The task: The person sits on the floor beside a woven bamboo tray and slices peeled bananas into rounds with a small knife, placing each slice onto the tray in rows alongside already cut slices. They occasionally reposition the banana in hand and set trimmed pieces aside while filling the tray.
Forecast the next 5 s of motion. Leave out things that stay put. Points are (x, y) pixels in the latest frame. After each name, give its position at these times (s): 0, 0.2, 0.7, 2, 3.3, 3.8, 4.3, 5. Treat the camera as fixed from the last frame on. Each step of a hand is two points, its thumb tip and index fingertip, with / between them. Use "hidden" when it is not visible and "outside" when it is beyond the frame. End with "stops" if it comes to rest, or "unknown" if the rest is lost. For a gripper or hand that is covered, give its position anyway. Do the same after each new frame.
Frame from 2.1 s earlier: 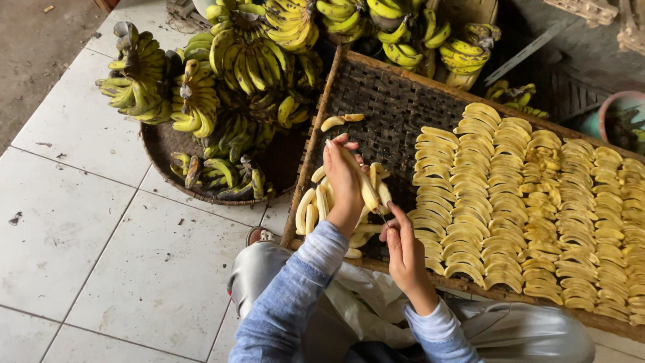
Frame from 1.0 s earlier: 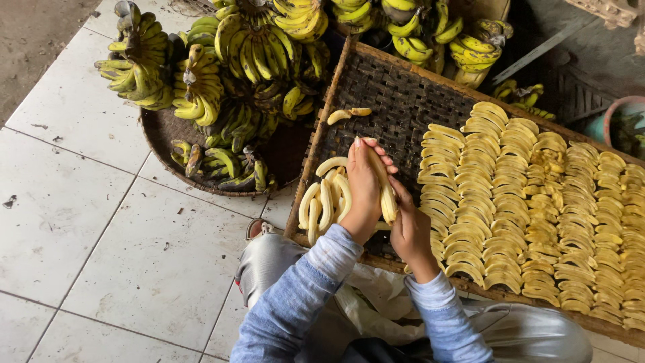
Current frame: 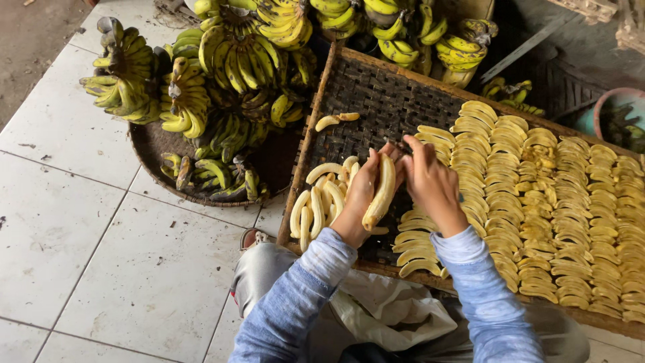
small knife with teal handle: (401, 147) (397, 157) (387, 184) (374, 137) (358, 201) (347, 178) (358, 178) (383, 178)
peeled banana: (382, 192) (383, 191) (349, 195) (320, 171) (366, 130) stops
peeled banana: hidden hidden hidden hidden hidden hidden (320, 173) (358, 133)
left hand: (369, 149)/(394, 146) (364, 143)/(409, 146) (370, 138)/(392, 152) (288, 124)/(306, 117) (284, 123)/(283, 118) (269, 126)/(274, 120) (282, 120)/(285, 115) (350, 112)/(346, 94)
right hand: (408, 157)/(414, 136) (410, 177)/(410, 145) (393, 192)/(384, 170) (367, 144)/(369, 141) (319, 222)/(320, 217) (302, 207)/(299, 194) (315, 178)/(321, 173) (386, 181)/(376, 169)

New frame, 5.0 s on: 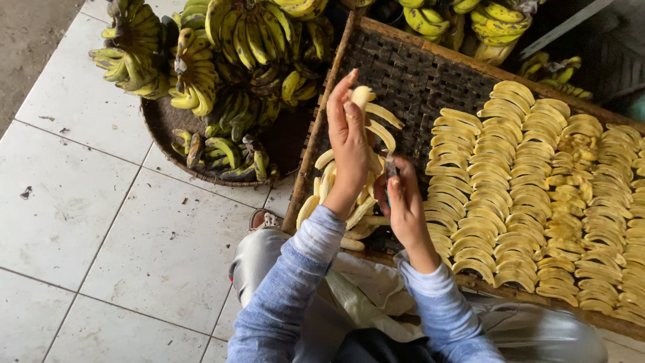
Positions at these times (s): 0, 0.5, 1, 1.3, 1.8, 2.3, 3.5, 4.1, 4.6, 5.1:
small knife with teal handle: (390, 173) (386, 182) hidden hidden hidden hidden (465, 85) (459, 90) (411, 121) (477, 78)
peeled banana: (364, 123) (359, 138) (360, 143) (353, 150) (366, 157) (379, 158) (372, 160) (363, 155) (387, 117) (464, 88)
left hand: (356, 100)/(353, 78) (341, 98)/(342, 93) (337, 109)/(350, 105) (319, 110)/(336, 109) (342, 112)/(352, 117) (369, 119)/(382, 119) (371, 127)/(385, 130) (356, 121)/(359, 119) (381, 113)/(356, 106) (363, 112)/(347, 109)
right hand: (393, 177)/(384, 163) (393, 192)/(386, 169) (383, 180)/(383, 156) (380, 185)/(380, 159) (370, 163)/(376, 137) (386, 145)/(390, 126) (456, 91)/(456, 89) (449, 92)/(454, 93) (403, 129)/(398, 127) (462, 82)/(461, 82)

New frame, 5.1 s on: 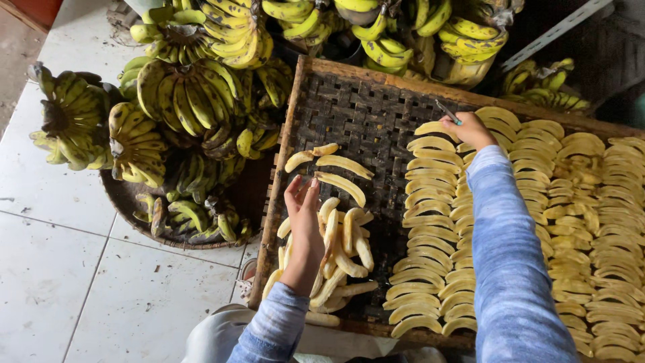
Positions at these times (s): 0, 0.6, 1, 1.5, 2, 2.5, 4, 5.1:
small knife with teal handle: (450, 113) (360, 157) (361, 153) (449, 104) (443, 109) (398, 196) hidden (322, 222)
peeled banana: (345, 164) (343, 165) (358, 163) (432, 116) (432, 122) (437, 125) (437, 125) hidden
lengthwise banana slice: (343, 186) (343, 186) (343, 186) (343, 186) (343, 186) (335, 185) (437, 118) (437, 118)
left hand: (313, 184)/(300, 176) (302, 188)/(295, 183) (302, 189)/(297, 184) (300, 192)/(297, 186) (301, 194)/(297, 188) (301, 194)/(299, 188) (274, 188)/(269, 183) (251, 195)/(258, 168)
right hand: (433, 120)/(433, 117) (358, 166)/(366, 158) (362, 168)/(364, 157) (429, 116)/(431, 111) (429, 116)/(430, 111) (346, 196)/(356, 187) (349, 188)/(348, 184) (303, 220)/(300, 204)

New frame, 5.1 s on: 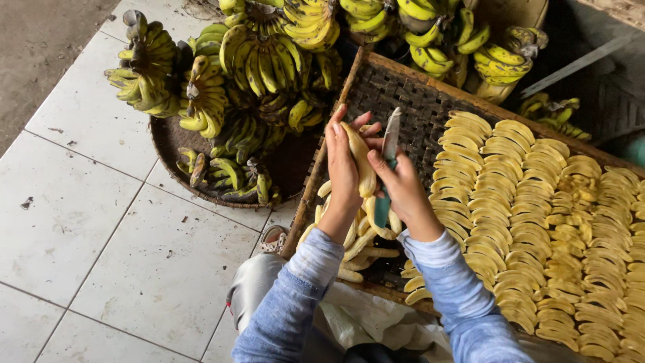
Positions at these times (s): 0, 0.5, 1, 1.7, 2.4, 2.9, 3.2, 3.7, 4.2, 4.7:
small knife with teal handle: (387, 163) (381, 204) (382, 197) (396, 168) (407, 143) (405, 179) (467, 121) (499, 98) (448, 141) (413, 197)
peeled banana: (361, 159) (350, 160) (358, 162) (364, 164) (379, 173) (385, 186) (382, 184) (376, 172) (362, 176) (396, 188)
lengthwise banana slice: hidden hidden hidden hidden hidden hidden (437, 125) (481, 108) (482, 114) (482, 114)
left hand: (336, 129)/(341, 112) (315, 127)/(329, 114) (330, 128)/(344, 124) (349, 134)/(360, 133) (365, 139)/(390, 133) (371, 144)/(407, 154) (370, 154)/(388, 166) (368, 149)/(380, 154) (350, 157)/(345, 152) (382, 157)/(401, 153)
right hand: (373, 157)/(368, 148) (388, 213)/(382, 187) (382, 204)/(379, 180) (381, 182)/(379, 159) (409, 150)/(414, 126) (407, 180)/(396, 170) (451, 129)/(448, 120) (481, 99)/(481, 96) (436, 138)/(433, 138) (398, 192)/(395, 191)

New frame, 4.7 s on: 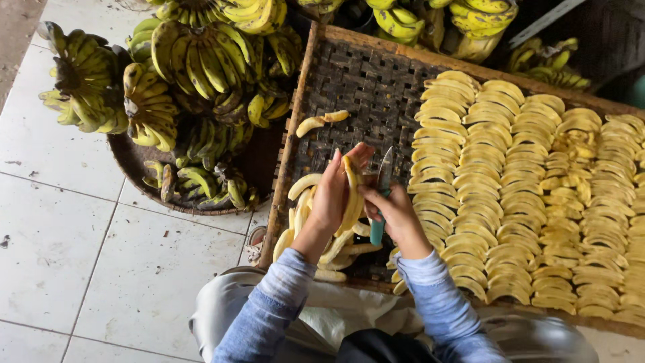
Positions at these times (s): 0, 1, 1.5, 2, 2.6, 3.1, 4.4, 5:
small knife with teal handle: (382, 192) (370, 263) (371, 261) (373, 259) (406, 255) (384, 264) hidden hidden
peeled banana: (353, 196) (366, 284) (361, 282) (364, 286) stops
peeled banana: hidden hidden hidden hidden (385, 252) (345, 231) (360, 249) (372, 249)
left hand: (338, 157)/(363, 146) (387, 196)/(385, 187) (381, 195)/(382, 188) (359, 182)/(362, 176) (358, 206)/(355, 191) (326, 192)/(335, 184) (342, 200)/(355, 205) (359, 205)/(375, 208)
right hand: (365, 190)/(363, 187) (364, 273)/(362, 268) (358, 266)/(362, 262) (355, 254)/(364, 246) (384, 252)/(385, 246) (381, 271)/(381, 251) (375, 272)/(375, 249) (376, 236)/(381, 219)

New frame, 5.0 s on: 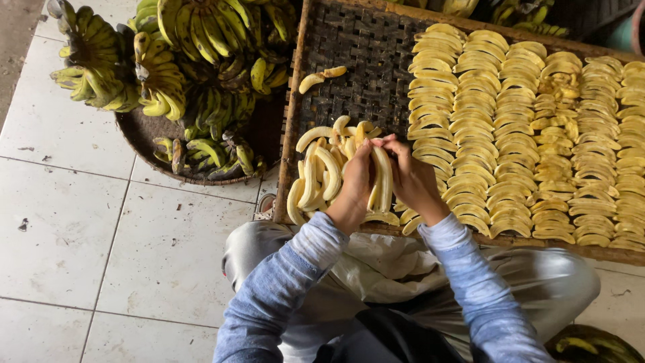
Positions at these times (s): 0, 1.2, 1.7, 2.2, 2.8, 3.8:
small knife with teal handle: hidden (442, 172) (390, 160) (397, 148) (430, 159) (438, 199)
peeled banana: (383, 177) (429, 175) (432, 185) stops
lengthwise banana slice: hidden (387, 177) (381, 190) hidden hidden hidden
peeled banana: hidden (376, 157) (376, 157) (376, 157) (399, 136) (375, 164)
left hand: (367, 142)/(382, 141) (374, 137)/(360, 133) (341, 129)/(339, 125) (336, 122)/(335, 118) (374, 130)/(369, 125) (349, 134)/(358, 128)
right hand: (386, 158)/(390, 141) (422, 171)/(431, 171) (381, 167)/(399, 161) (380, 153)/(391, 152) (412, 147)/(411, 153) (415, 183)/(408, 168)

